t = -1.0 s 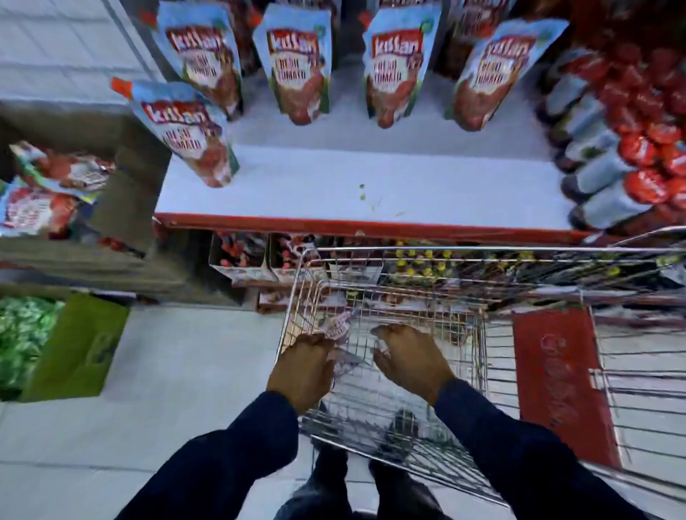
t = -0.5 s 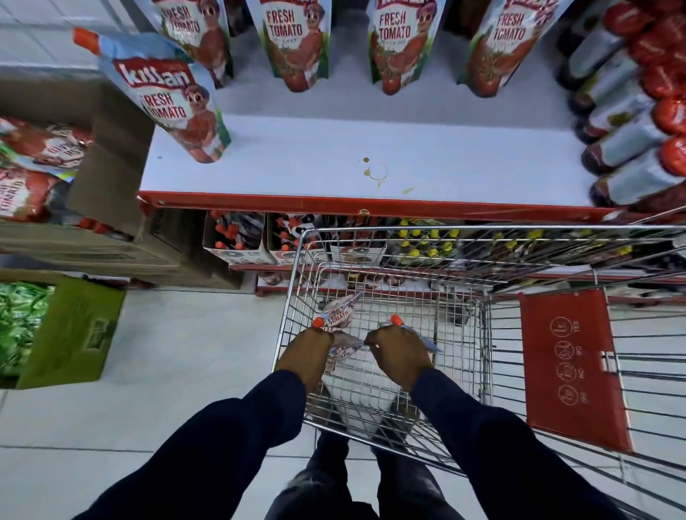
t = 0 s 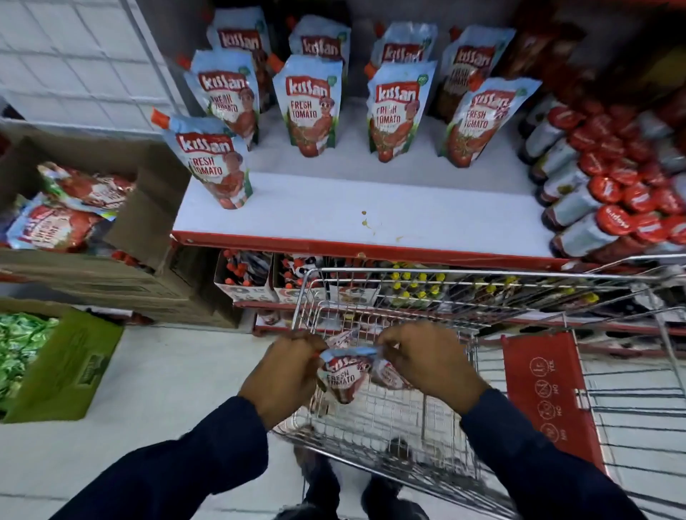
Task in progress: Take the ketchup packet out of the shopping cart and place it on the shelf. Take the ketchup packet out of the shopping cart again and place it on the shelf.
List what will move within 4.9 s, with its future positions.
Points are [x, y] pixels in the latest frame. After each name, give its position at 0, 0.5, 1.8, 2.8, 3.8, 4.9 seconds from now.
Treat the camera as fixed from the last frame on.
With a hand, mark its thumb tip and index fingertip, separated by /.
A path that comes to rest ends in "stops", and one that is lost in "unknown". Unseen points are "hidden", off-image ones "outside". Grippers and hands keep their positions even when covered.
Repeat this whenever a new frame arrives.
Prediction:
Kissan tomato ketchup pouch: [345, 372] [317, 235] [301, 168] stops
Kissan tomato ketchup pouch: [388, 373] [388, 373] [388, 373] [388, 373] [403, 374] [436, 186]
left hand: [314, 361]/[330, 359] [270, 199]/[290, 194] [264, 126]/[280, 117] [347, 258]/[358, 195] [380, 361]/[390, 363] [399, 160]/[407, 152]
right hand: [381, 345]/[374, 348] [365, 184]/[356, 182] [333, 126]/[331, 125] [388, 267]/[408, 211] [428, 384]/[427, 389] [467, 158]/[466, 160]

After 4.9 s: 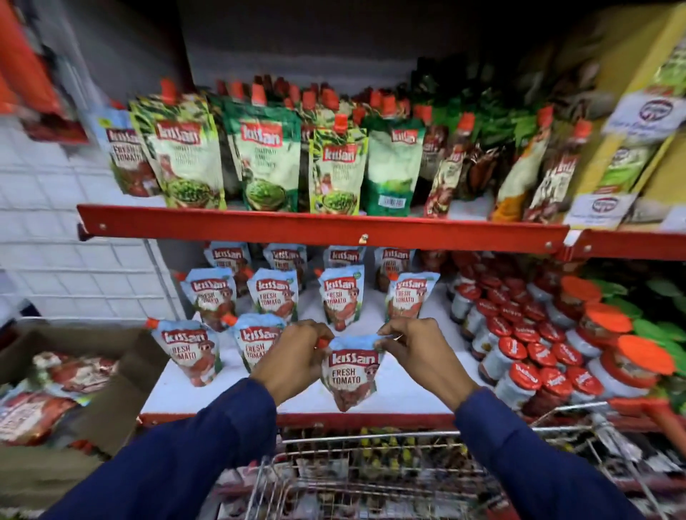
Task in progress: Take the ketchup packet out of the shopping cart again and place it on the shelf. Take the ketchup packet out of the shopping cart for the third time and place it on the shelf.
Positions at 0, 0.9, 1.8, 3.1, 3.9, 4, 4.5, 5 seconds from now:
Kissan tomato ketchup pouch: [350, 370] [344, 346] [342, 340] stops
Kissan tomato ketchup pouch: hidden hidden hidden [347, 497] [427, 365] [430, 357] stops
left hand: [326, 347]/[333, 340] [325, 327]/[333, 323] outside/[289, 462] [317, 495]/[328, 472] [399, 335]/[417, 333] [405, 329]/[421, 326] [404, 328]/[417, 319] [407, 329]/[416, 320]
right hand: [378, 342]/[379, 342] [368, 324]/[369, 327] [348, 506]/[348, 443] [379, 461]/[371, 467] [466, 328]/[462, 332] [467, 322]/[463, 325] [460, 321]/[454, 323] [461, 325]/[454, 325]

